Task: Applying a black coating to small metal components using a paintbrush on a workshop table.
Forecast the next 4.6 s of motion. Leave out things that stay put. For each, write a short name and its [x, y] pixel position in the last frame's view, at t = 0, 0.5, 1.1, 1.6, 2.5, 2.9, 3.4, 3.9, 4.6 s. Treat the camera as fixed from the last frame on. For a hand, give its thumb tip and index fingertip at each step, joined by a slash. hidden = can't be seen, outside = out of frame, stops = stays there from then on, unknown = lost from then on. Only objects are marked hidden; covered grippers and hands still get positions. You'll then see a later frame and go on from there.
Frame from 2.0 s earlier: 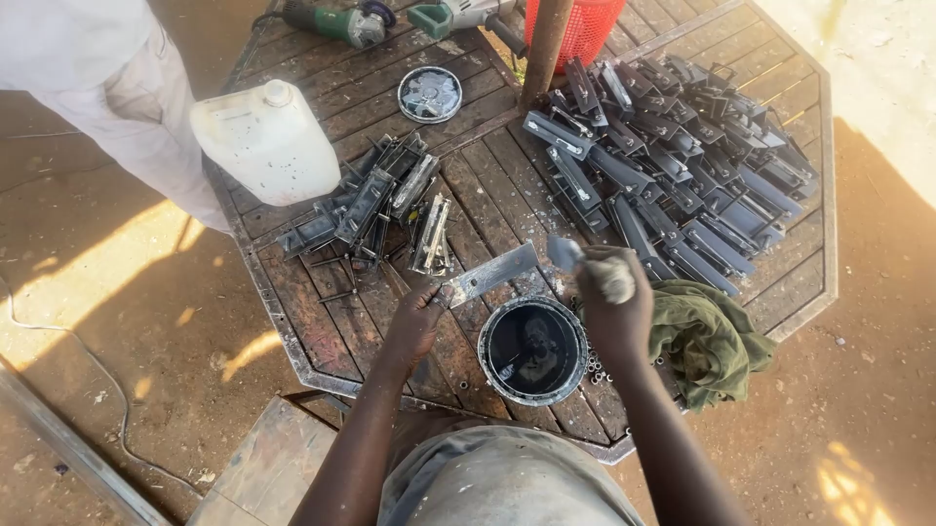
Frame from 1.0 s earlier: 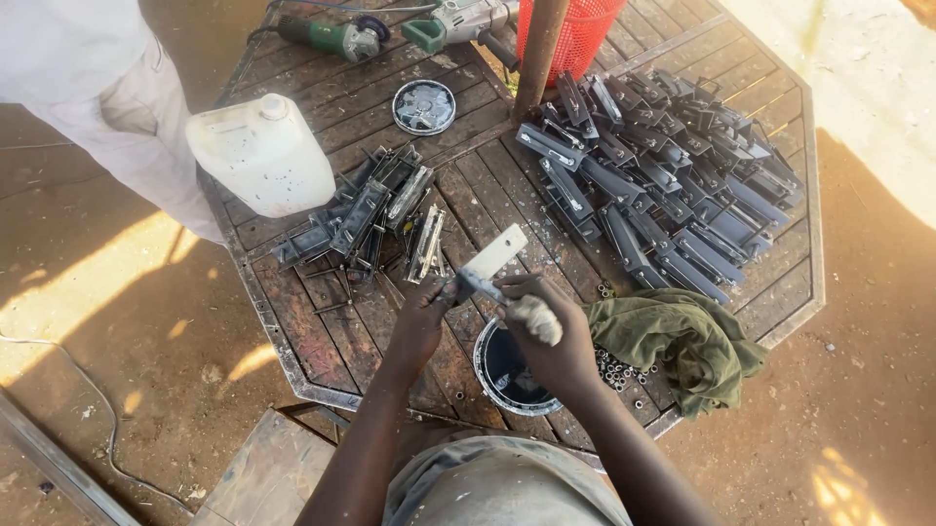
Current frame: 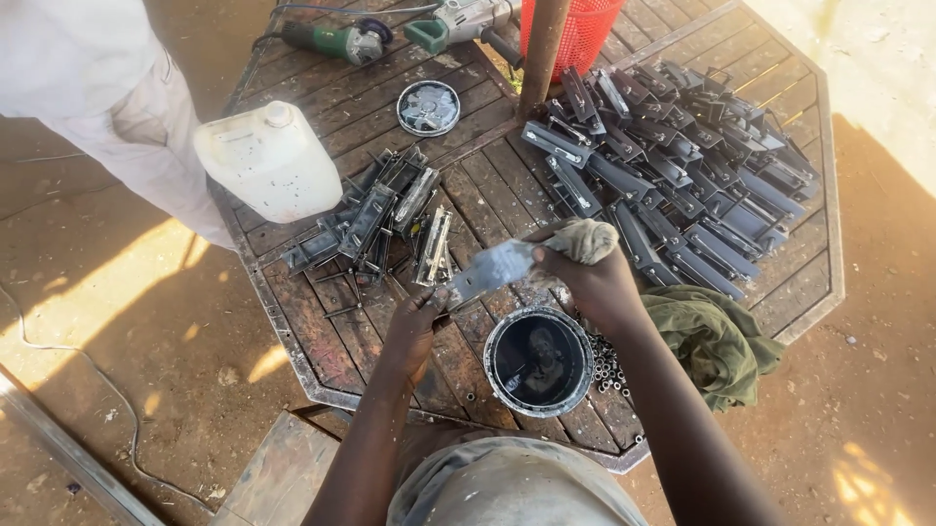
metal angle bracket: [484, 276] [497, 255] [498, 225] [498, 241] [464, 259] [483, 285] [512, 293] [524, 304] [508, 286]
paintbrush with rag-wrapped handle: [544, 254] [545, 269] [540, 282] [599, 204] [530, 345] [582, 328] [568, 323] [594, 326] [554, 378]
left hand: [440, 291]/[455, 293] [450, 287]/[453, 300] [458, 270]/[462, 280] [456, 277]/[459, 288] [434, 295]/[443, 300] [456, 303]/[454, 309] [477, 312]/[474, 314] [484, 323]/[482, 326] [467, 310]/[472, 311]
right hand: [527, 254]/[525, 241] [535, 271]/[531, 254] [532, 294]/[525, 280] [590, 206]/[586, 188] [523, 346]/[520, 333] [588, 325]/[581, 311] [578, 320]/[570, 304] [606, 329]/[599, 309] [553, 387]/[542, 373]

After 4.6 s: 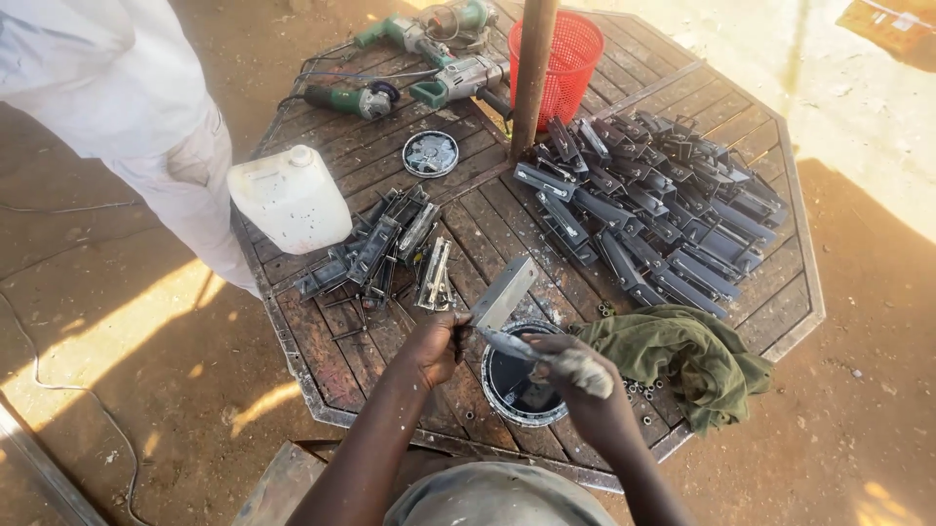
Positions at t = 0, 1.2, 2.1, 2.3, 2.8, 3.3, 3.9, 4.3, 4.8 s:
metal angle bracket: [503, 295] [517, 289] [524, 262] [531, 274] [528, 261] [512, 269] [519, 278] [534, 301] [531, 304]
paintbrush with rag-wrapped handle: [543, 359] [585, 298] [607, 257] [602, 253] [548, 282] [652, 253] [628, 280] [600, 275] [541, 284]
left hand: [467, 319]/[472, 319] [483, 311]/[479, 318] [493, 287]/[484, 306] [502, 294]/[497, 306] [503, 281]/[499, 298] [466, 295]/[469, 289] [465, 298]/[474, 290] [483, 309]/[487, 306] [492, 314]/[495, 306]
right hand: [542, 368]/[532, 355] [584, 305]/[578, 289] [599, 266]/[591, 254] [595, 258]/[588, 254] [545, 292]/[540, 274] [668, 244]/[668, 248] [626, 274]/[631, 279] [595, 285]/[591, 269] [547, 291]/[553, 281]

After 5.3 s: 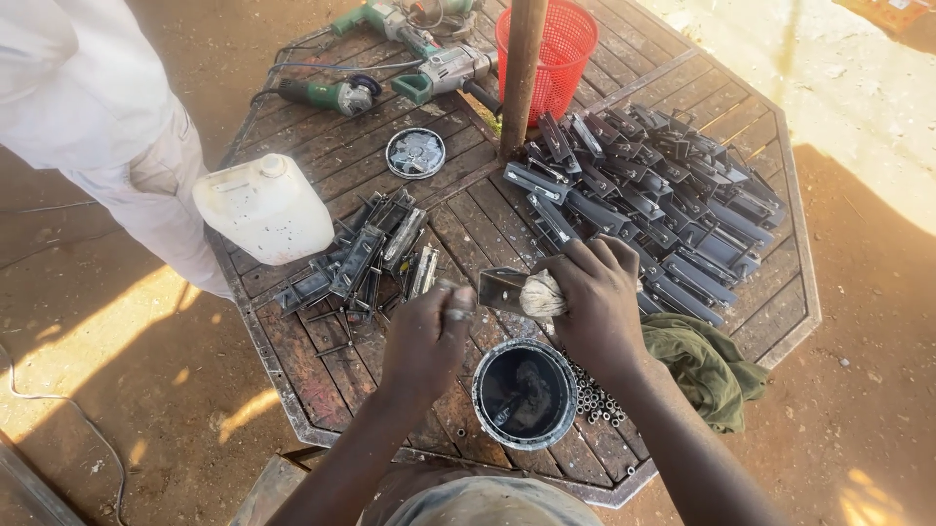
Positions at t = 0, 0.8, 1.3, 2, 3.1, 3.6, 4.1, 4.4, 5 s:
metal angle bracket: [507, 289] [442, 296] [401, 292] [486, 335] [504, 336] [490, 319] [489, 304] [476, 301] [486, 259]
paintbrush with rag-wrapped handle: [538, 295] [557, 356] [515, 372] [562, 352] [536, 363] [604, 347] [496, 346] [511, 306] [503, 280]
left hand: [465, 302]/[474, 313] [426, 317]/[430, 333] [386, 307]/[388, 318] [449, 343]/[460, 359] [452, 337]/[462, 354] [460, 337]/[463, 350] [470, 333]/[477, 332] [457, 320]/[477, 331] [442, 289]/[461, 299]
right hand: [534, 287]/[537, 277] [528, 351]/[538, 353] [507, 379]/[507, 363] [583, 350]/[578, 351] [528, 380]/[528, 365] [598, 354]/[593, 338] [495, 351]/[480, 333] [513, 313]/[507, 300] [498, 295]/[497, 274]

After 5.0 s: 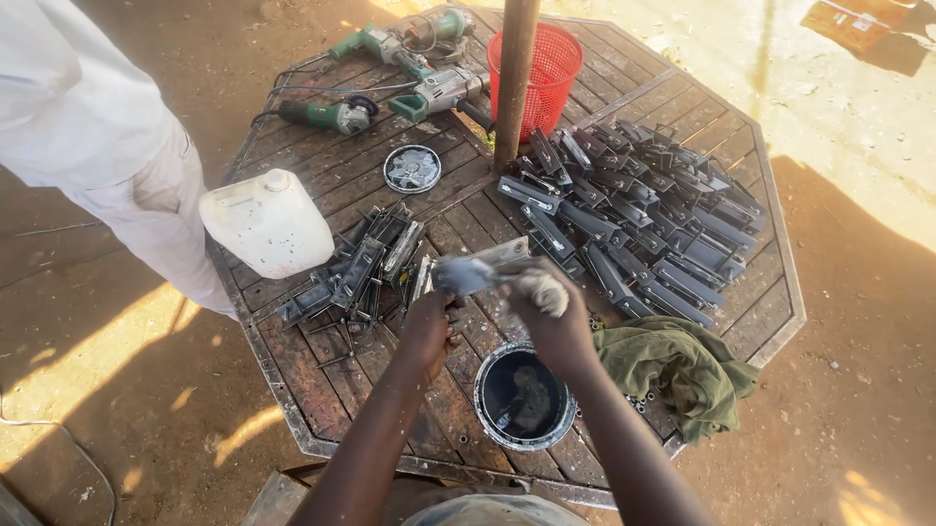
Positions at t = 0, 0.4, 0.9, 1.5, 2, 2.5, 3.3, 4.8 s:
metal angle bracket: [486, 264] [475, 258] [476, 253] [476, 252] [474, 260] [475, 249] [462, 243] [458, 232]
paintbrush with rag-wrapped handle: [503, 282] [501, 281] [539, 256] [601, 223] [505, 255] [568, 240] [496, 224] [576, 209]
left hand: [444, 294]/[463, 303] [443, 287]/[459, 295] [447, 285]/[463, 291] [440, 282]/[450, 291] [462, 273]/[463, 269] [443, 273]/[456, 275] [431, 256]/[445, 269] [411, 255]/[425, 247]
right hand: [498, 296]/[497, 277] [499, 308]/[496, 281] [545, 284]/[530, 259] [593, 232]/[595, 212] [508, 262]/[496, 244] [565, 246]/[575, 235] [491, 229]/[497, 213] [577, 207]/[577, 196]

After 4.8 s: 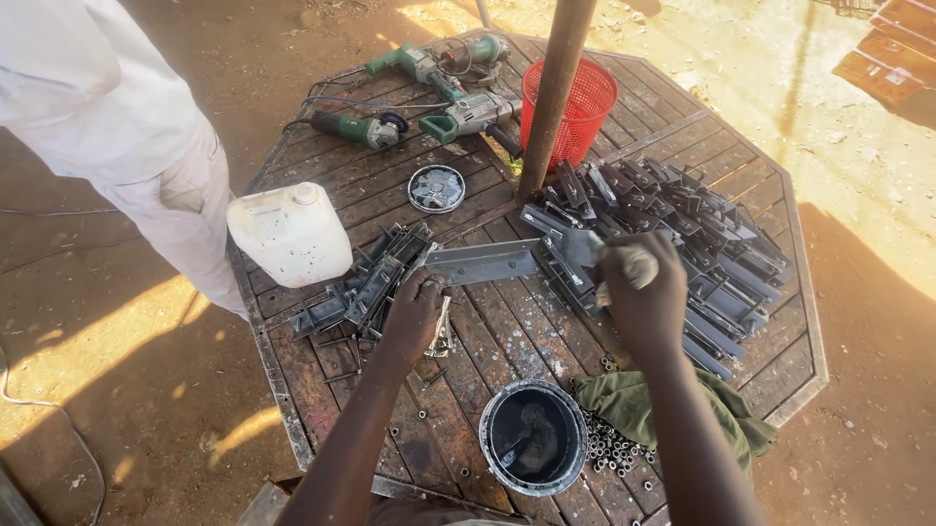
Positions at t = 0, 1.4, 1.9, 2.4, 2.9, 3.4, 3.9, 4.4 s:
metal angle bracket: [481, 263] [486, 268] [506, 268] [499, 280] [495, 292] [498, 313] [510, 330] [451, 299]
paintbrush with rag-wrapped handle: [608, 257] [580, 272] [538, 278] [607, 255] [517, 266] [609, 272] [559, 283] [615, 358]
left hand: [432, 283]/[447, 275] [442, 284]/[457, 298] [461, 279]/[477, 279] [449, 287]/[458, 291] [457, 301]/[452, 311] [448, 316]/[457, 314] [460, 327]/[469, 325] [414, 321]/[422, 328]
right hand: [610, 256]/[611, 244] [582, 268]/[581, 262] [542, 285]/[543, 269] [610, 248]/[612, 242] [522, 252]/[518, 252] [612, 260]/[609, 266] [560, 250]/[560, 259] [641, 348]/[637, 355]

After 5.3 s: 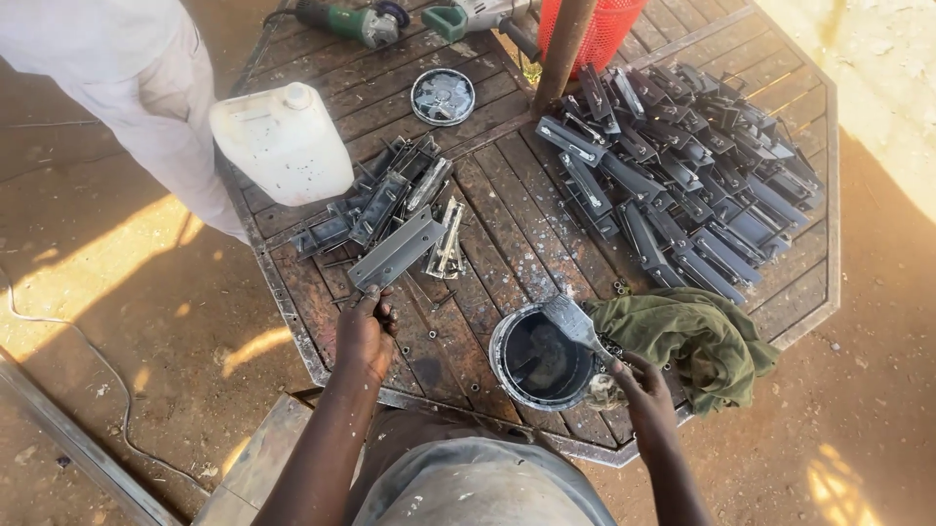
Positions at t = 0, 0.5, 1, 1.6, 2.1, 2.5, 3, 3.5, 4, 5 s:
metal angle bracket: [396, 251] [387, 246] [263, 271] [272, 253] [410, 206] [490, 198] [509, 191] [510, 232] [505, 264] [445, 222]
metal plate with two long bolts: [345, 281] [345, 281] [345, 281] [355, 300] [486, 228] [550, 224] [527, 201] [522, 221] [501, 266] hidden
left hand: [376, 291]/[389, 291] [363, 283]/[373, 282] [266, 316]/[279, 313] [280, 307]/[273, 313] [405, 262]/[401, 270] [481, 261]/[476, 268] [501, 251]/[491, 267] [476, 264]/[474, 278] [461, 255]/[467, 273] [463, 226]/[455, 253]
right hand: [615, 365]/[622, 354] [639, 337]/[649, 334] [382, 311]/[388, 303] [364, 305]/[376, 304] [513, 236]/[499, 245] [574, 238]/[559, 246] [547, 213]/[537, 221] [579, 184]/[585, 154] [505, 242]/[506, 230] [462, 240]/[467, 253]

